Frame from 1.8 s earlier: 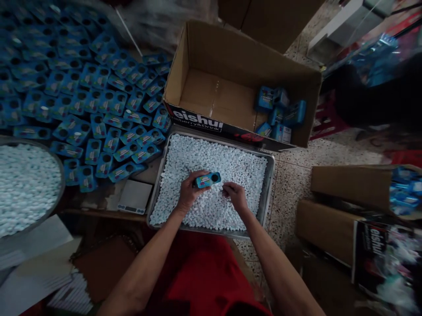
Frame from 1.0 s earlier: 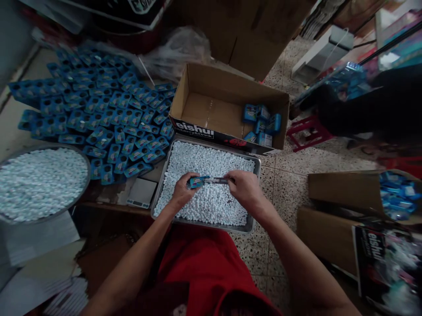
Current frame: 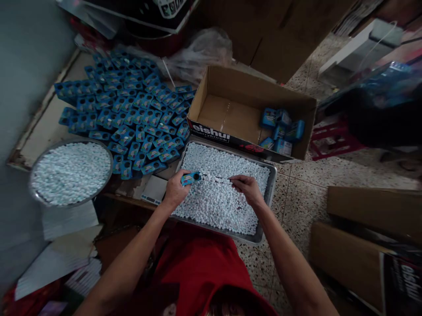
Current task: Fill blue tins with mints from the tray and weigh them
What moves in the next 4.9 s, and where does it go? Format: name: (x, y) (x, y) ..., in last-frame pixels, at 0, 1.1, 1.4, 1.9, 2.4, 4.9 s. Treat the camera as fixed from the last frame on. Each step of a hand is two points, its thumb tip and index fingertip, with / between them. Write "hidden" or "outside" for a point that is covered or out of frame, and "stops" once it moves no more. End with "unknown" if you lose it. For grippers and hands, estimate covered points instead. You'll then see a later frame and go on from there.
narrow metal scoop: (221, 178) (216, 186) (214, 184) (208, 184) (230, 185) (223, 189)
blue mint tin: (191, 178) (181, 182) (188, 182) (190, 184) (183, 183) hidden
left hand: (188, 183)/(191, 174) (182, 187)/(181, 179) (184, 189)/(188, 180) (187, 190)/(189, 182) (184, 190)/(181, 180) unknown
right hand: (232, 181)/(230, 180) (229, 188)/(226, 188) (230, 184)/(227, 184) (222, 183)/(215, 183) (237, 187)/(235, 187) (231, 199)/(228, 196)

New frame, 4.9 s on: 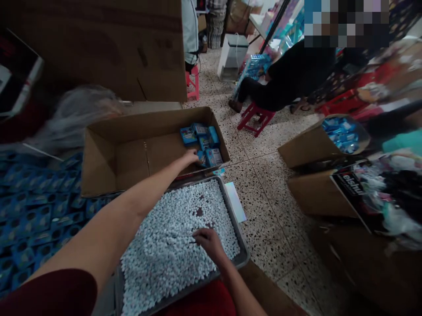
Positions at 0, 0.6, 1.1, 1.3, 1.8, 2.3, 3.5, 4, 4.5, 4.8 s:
narrow metal scoop: (183, 235) (188, 240) (166, 248) (168, 246) (164, 241) (182, 213) (203, 220) (157, 244) (150, 247) (191, 206)
blue mint tin: hidden (131, 215) (149, 237) (147, 247) (162, 236) (120, 258) (129, 262) (135, 260) (151, 246) (143, 259)
right hand: (197, 239)/(193, 238) (204, 241)/(202, 239) (177, 243)/(178, 240) (173, 242)/(174, 240) (182, 233)/(175, 238) (188, 211)/(187, 212) (204, 218)/(205, 219) (167, 234)/(169, 233) (166, 235)/(160, 238) (191, 206)/(192, 206)

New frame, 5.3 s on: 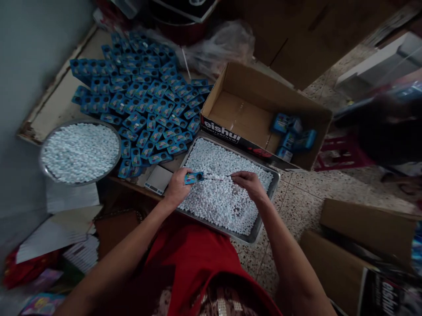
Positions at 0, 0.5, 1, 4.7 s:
narrow metal scoop: (220, 176) (220, 182) (249, 197) (234, 186)
left hand: (189, 183)/(192, 175) (196, 184)/(199, 177) (200, 180)/(200, 171) (103, 190)/(107, 186)
right hand: (232, 178)/(230, 178) (232, 182)/(226, 182) (263, 199)/(259, 198) (212, 189)/(207, 183)

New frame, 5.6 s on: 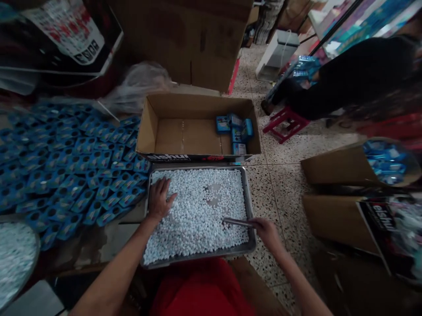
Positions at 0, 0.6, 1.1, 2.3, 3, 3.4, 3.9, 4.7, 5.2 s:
narrow metal scoop: (239, 223) (215, 205) (213, 206) (180, 201) (194, 203) (179, 206) (223, 198) (172, 201) (218, 209)
blue mint tin: (224, 124) (224, 124) hidden (177, 203) (165, 204) (172, 205) (170, 205) (170, 202) (166, 204)
left hand: (175, 193)/(172, 182) (205, 164)/(207, 158) unknown
right hand: (251, 221)/(247, 222) (214, 207)/(212, 212) (213, 209)/(210, 211) (200, 200)/(194, 202) (208, 202)/(206, 201) (198, 200)/(192, 201) (230, 195)/(229, 197) (194, 195)/(188, 196) (228, 206)/(228, 208)

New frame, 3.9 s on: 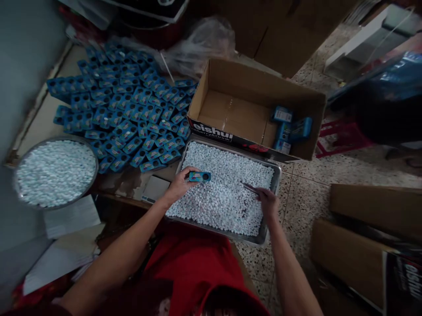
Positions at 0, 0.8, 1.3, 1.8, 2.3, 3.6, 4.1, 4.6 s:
narrow metal scoop: (253, 189) (218, 175) (246, 198) (226, 186) (225, 184) (243, 192) (255, 199) (227, 190)
blue mint tin: (199, 176) (199, 174) (197, 174) (196, 177) (201, 177) (186, 182) (125, 183) hidden
left hand: (198, 184)/(198, 174) (197, 179)/(200, 171) (195, 181)/(196, 170) (194, 182)/(196, 173) (197, 183)/(200, 173) (186, 189)/(183, 178) (127, 187)/(115, 182) (216, 129)/(221, 124)
right hand: (258, 189)/(255, 190) (234, 177)/(226, 175) (253, 198)/(251, 199) (244, 189)/(241, 188) (245, 192)/(236, 188) (257, 196)/(255, 194) (262, 205)/(262, 201) (234, 194)/(232, 194)

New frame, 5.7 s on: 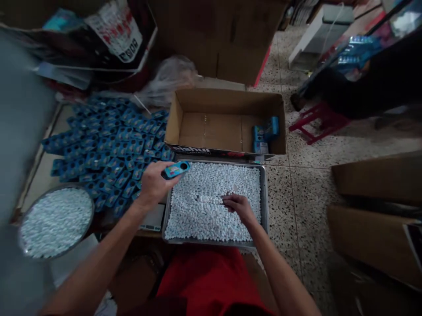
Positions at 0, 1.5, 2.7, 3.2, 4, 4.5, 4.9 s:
narrow metal scoop: (211, 199) (213, 191) (215, 201) (201, 197) (243, 188) (205, 190) (197, 196)
blue mint tin: (177, 169) (177, 199) (173, 205) (177, 199) (187, 194) (178, 195) (184, 197)
left hand: (180, 174)/(175, 165) (176, 204)/(176, 196) (174, 209)/(172, 200) (176, 203)/(177, 195) (187, 201)/(187, 191) (178, 201)/(177, 192) (182, 202)/(184, 195)
right hand: (224, 201)/(223, 201) (212, 188)/(213, 189) (215, 200)/(216, 201) (214, 195)/(214, 195) (249, 188)/(249, 189) (220, 189)/(220, 188) (211, 194)/(203, 195)

